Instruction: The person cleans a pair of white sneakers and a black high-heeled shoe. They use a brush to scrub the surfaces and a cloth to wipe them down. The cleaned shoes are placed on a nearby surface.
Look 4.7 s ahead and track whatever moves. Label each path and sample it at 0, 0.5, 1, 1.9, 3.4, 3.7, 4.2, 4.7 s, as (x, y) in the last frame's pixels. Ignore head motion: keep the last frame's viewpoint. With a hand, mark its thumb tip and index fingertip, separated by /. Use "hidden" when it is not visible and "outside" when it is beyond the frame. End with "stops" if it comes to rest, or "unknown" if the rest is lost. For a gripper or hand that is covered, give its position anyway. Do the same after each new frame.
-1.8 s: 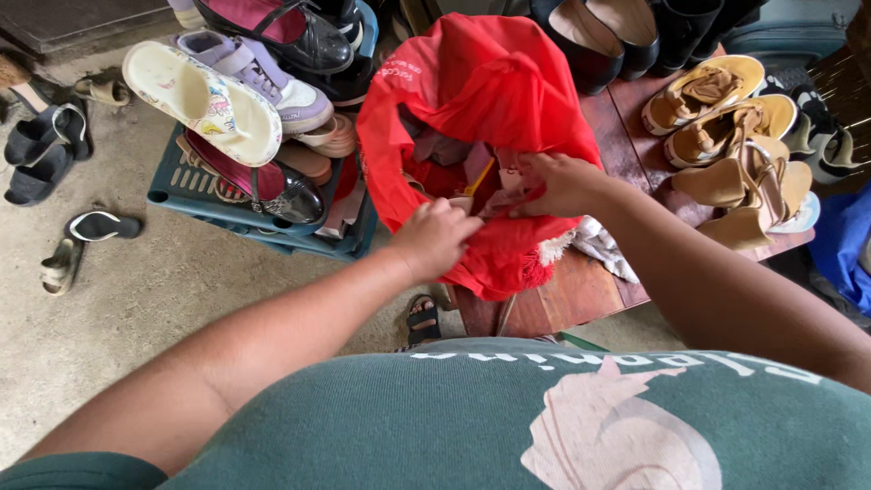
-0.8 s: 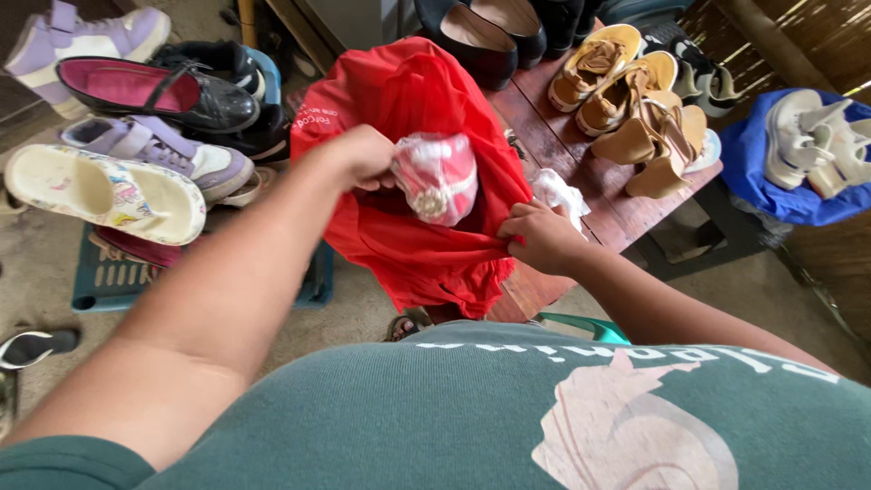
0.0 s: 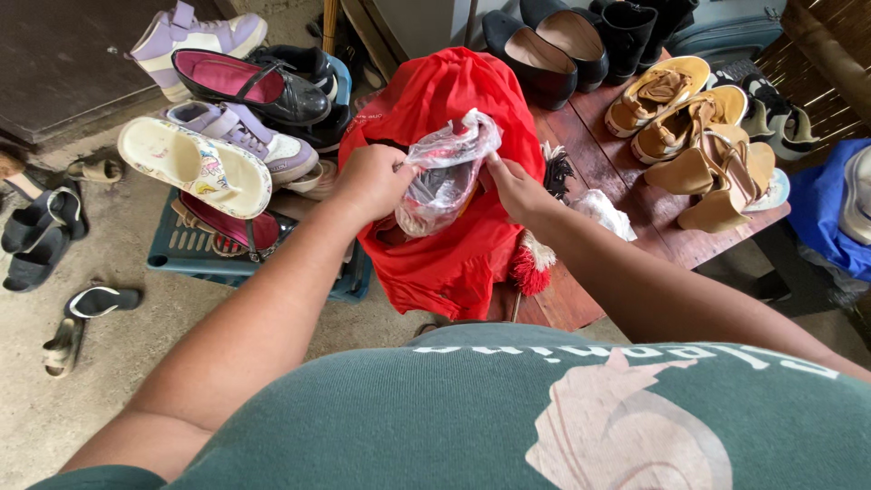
red fabric bag: (442, 184) (460, 177) (485, 167) (496, 156) (489, 161) (496, 169) stops
clear plastic bag with contents: (442, 174) (455, 197) (494, 167) stops
black high-heeled sandal: hidden hidden hidden hidden (499, 151) (528, 66) (543, 52) (557, 66)
left hand: (417, 169)/(410, 171) (424, 183)/(438, 182) (500, 142)/(489, 124) (466, 85)/(467, 69) (416, 64)/(402, 35) (451, 54)/(442, 61) (544, 62)/(499, 22) (573, 40)/(530, 19)
right hand: (495, 159)/(496, 168) (560, 197)/(562, 161) (617, 157)/(584, 141) (600, 127)/(613, 115) (541, 158)/(557, 140) (551, 112)/(573, 118) (565, 94)/(566, 105) (549, 120)/(589, 98)

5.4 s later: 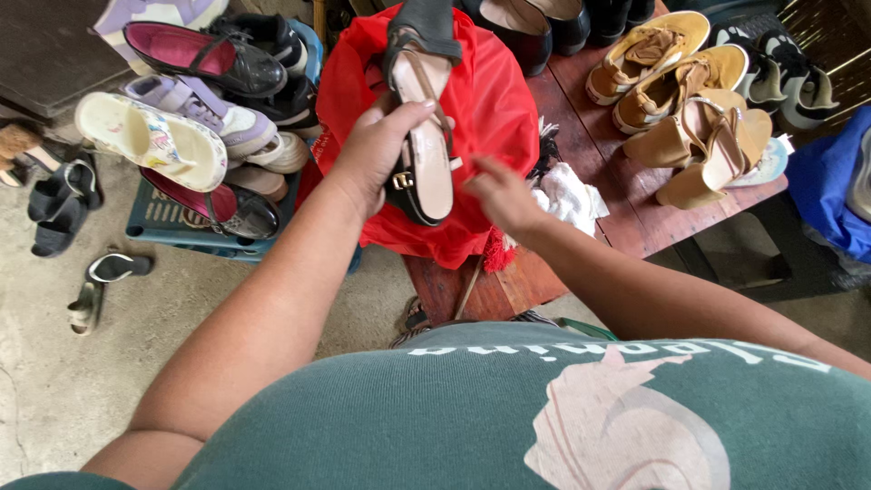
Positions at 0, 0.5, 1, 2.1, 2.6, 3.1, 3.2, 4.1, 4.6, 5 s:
red fabric bag: (449, 143) (449, 143) (436, 149) (418, 164) (409, 166) (402, 177) (397, 177) (424, 167) (442, 163) (434, 159)
clear plastic bag with contents: (442, 138) (442, 138) (442, 138) (411, 159) (402, 190) (451, 173) stops
black high-heeled sandal: (422, 116) (429, 138) (330, 154) (309, 218) (302, 234) (269, 230) (260, 230) (314, 187) (330, 186) (310, 164)
left hand: (428, 102)/(436, 101) (434, 121)/(442, 113) (345, 152)/(352, 160) (335, 231)/(310, 226) (319, 258)/(317, 243) (287, 253)/(296, 243) (281, 253)/(289, 244) (349, 199)/(305, 190) (372, 202)/(318, 198) (336, 168)/(308, 160)
right hand: (477, 187)/(468, 171) (483, 256)/(520, 235) (466, 145)/(462, 128) (436, 185)/(443, 164) (368, 228)/(352, 164) (440, 216)/(439, 144) (431, 239)/(419, 188) (459, 266)/(452, 265) (471, 187)/(475, 145) (461, 213)/(471, 216)

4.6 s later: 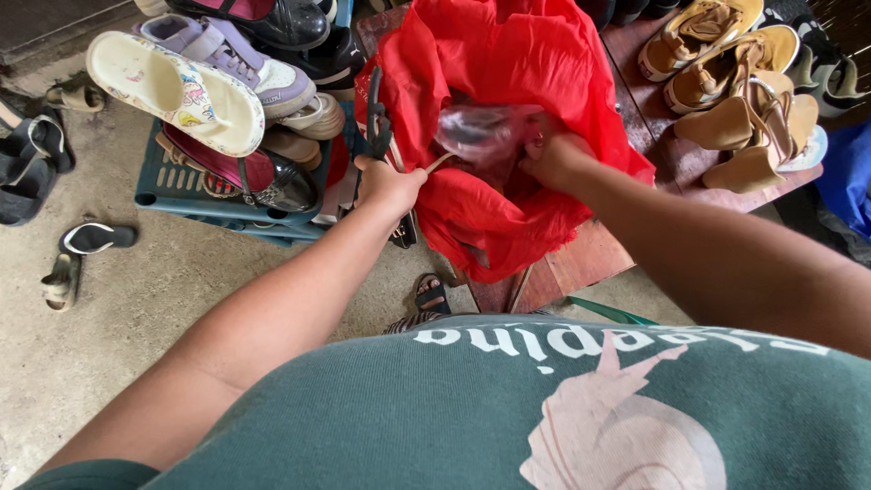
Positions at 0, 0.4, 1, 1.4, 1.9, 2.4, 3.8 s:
red fabric bag: (504, 136) (498, 130) (515, 168) stops
black high-heeled sandal: (381, 152) (371, 126) (410, 70) (489, 26) (521, 46) (477, 72) (459, 54)
yellow brush with white bristles: hidden hidden (603, 83) (516, 100) outside outside (585, 10)
left hand: (426, 173)/(364, 165) (403, 131)/(366, 121) (384, 29)/(431, 62) outside outside (505, 64)/(497, 93) (465, 64)/(474, 86)
right hand: (524, 165)/(531, 121) (505, 192)/(513, 197) (711, 55)/(679, 70) (584, 138)/(589, 119) outside outside (617, 1)/outside

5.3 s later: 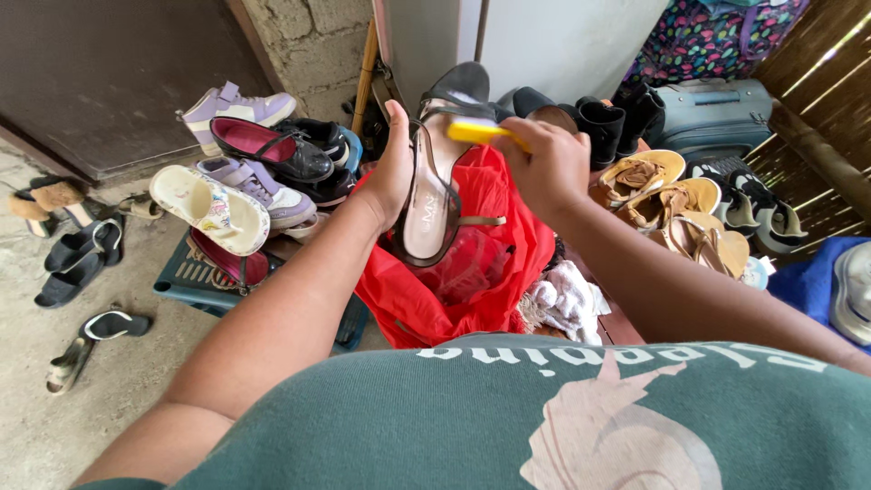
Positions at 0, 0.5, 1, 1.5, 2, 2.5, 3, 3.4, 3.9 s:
black high-heeled sandal: (440, 163) (399, 136) (359, 119) (364, 111) (392, 117) (475, 136) (491, 125) (485, 191) (484, 112)
yellow brush with white bristles: (483, 133) (491, 145) (497, 148) (431, 173) (505, 223) stops
white cloth: (569, 301) (569, 301) (569, 301) (569, 301) (569, 301) (569, 284) (641, 106) (540, 119) (515, 133)
left hand: (394, 101)/(467, 126) (344, 95)/(408, 115) (301, 90)/(362, 116) (319, 81)/(375, 111) (340, 87)/(411, 96) (464, 141)/(482, 138) (481, 135)/(481, 127) (495, 166)/(480, 154) (479, 156)/(459, 121)
right hand: (494, 142)/(499, 131) (512, 156)/(511, 167) (517, 160)/(514, 170) (468, 184)/(460, 182) (532, 226)/(533, 212) (570, 294)/(586, 280) (705, 43)/(669, 34) (554, 23)/(549, 34) (536, 50)/(505, 81)

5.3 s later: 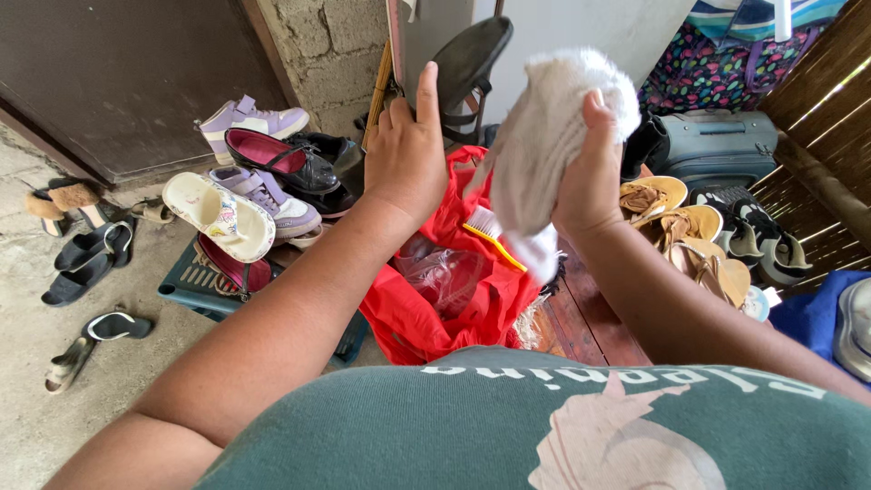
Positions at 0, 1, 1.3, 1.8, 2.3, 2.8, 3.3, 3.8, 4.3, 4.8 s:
black high-heeled sandal: (456, 88) (452, 152) (447, 215) (439, 125) (458, 138) (461, 171) (402, 116) (419, 75) (380, 83) (385, 111)
white cloth: (555, 143) (579, 134) (491, 105) (550, 140) (514, 143) (513, 98) (497, 209) (465, 160) (503, 198) (473, 153)
left hand: (429, 144)/(423, 67) (459, 164)/(470, 159) (482, 163)/(490, 160) (426, 147)/(463, 140) (436, 97)/(485, 113) (470, 110)/(497, 132) (336, 49)/(423, 77) (409, 70)/(443, 97) (347, 42)/(390, 65) (426, 99)/(451, 126)
right hand: (579, 105)/(532, 94) (589, 97)/(583, 97) (474, 172)/(464, 179) (577, 116)/(534, 125) (473, 181)/(454, 162) (463, 145)/(476, 161) (533, 162)/(502, 169) (444, 233)/(441, 173) (527, 161)/(505, 160) (468, 191)/(477, 141)

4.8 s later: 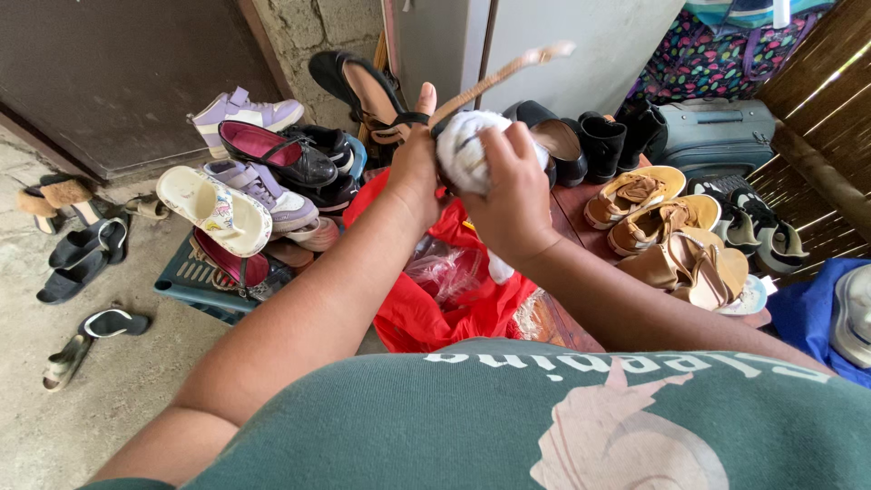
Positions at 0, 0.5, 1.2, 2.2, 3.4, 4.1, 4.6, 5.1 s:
black high-heeled sandal: (381, 106) (393, 93) (444, 131) (445, 114) (516, 100) (487, 95) (397, 84) (405, 82)
white cloth: (479, 152) (508, 170) (486, 92) (482, 182) (537, 162) (540, 115) (542, 120) (493, 158)
left hand: (423, 94)/(449, 121) (380, 56)/(395, 68) (427, 128)/(454, 125) (417, 96)/(480, 128) (472, 153)/(439, 121) (452, 132)/(460, 136) (414, 83)/(429, 74) (476, 121)/(456, 92)
right hand: (467, 188)/(476, 136) (501, 165)/(504, 137) (522, 96)/(486, 83) (495, 147)/(461, 156) (540, 89)/(525, 91) (506, 121)/(511, 115) (555, 106)/(541, 73) (505, 114)/(510, 103)

